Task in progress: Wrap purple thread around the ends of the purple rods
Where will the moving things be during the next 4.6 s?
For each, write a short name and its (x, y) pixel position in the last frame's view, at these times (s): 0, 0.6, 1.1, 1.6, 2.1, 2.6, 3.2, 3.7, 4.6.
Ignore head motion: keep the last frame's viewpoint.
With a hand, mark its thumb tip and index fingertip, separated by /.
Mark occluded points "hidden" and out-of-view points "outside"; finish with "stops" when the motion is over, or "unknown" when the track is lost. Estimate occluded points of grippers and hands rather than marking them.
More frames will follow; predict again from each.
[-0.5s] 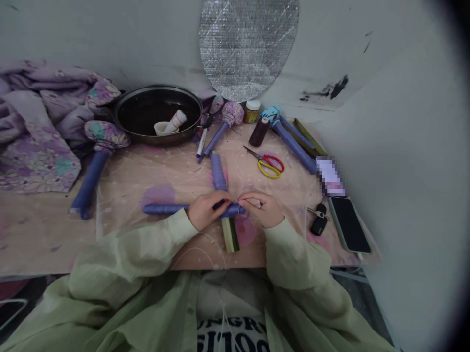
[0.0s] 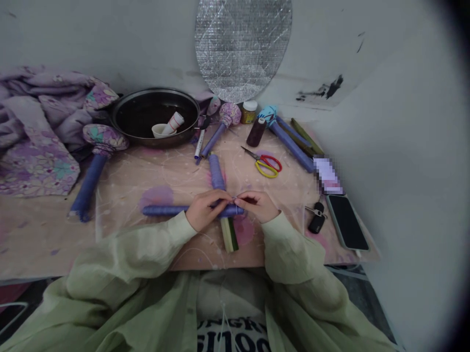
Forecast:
left hand: (228, 201)/(233, 202) (234, 205)/(241, 205) (241, 218)/(243, 210) (240, 219)/(243, 211) stops

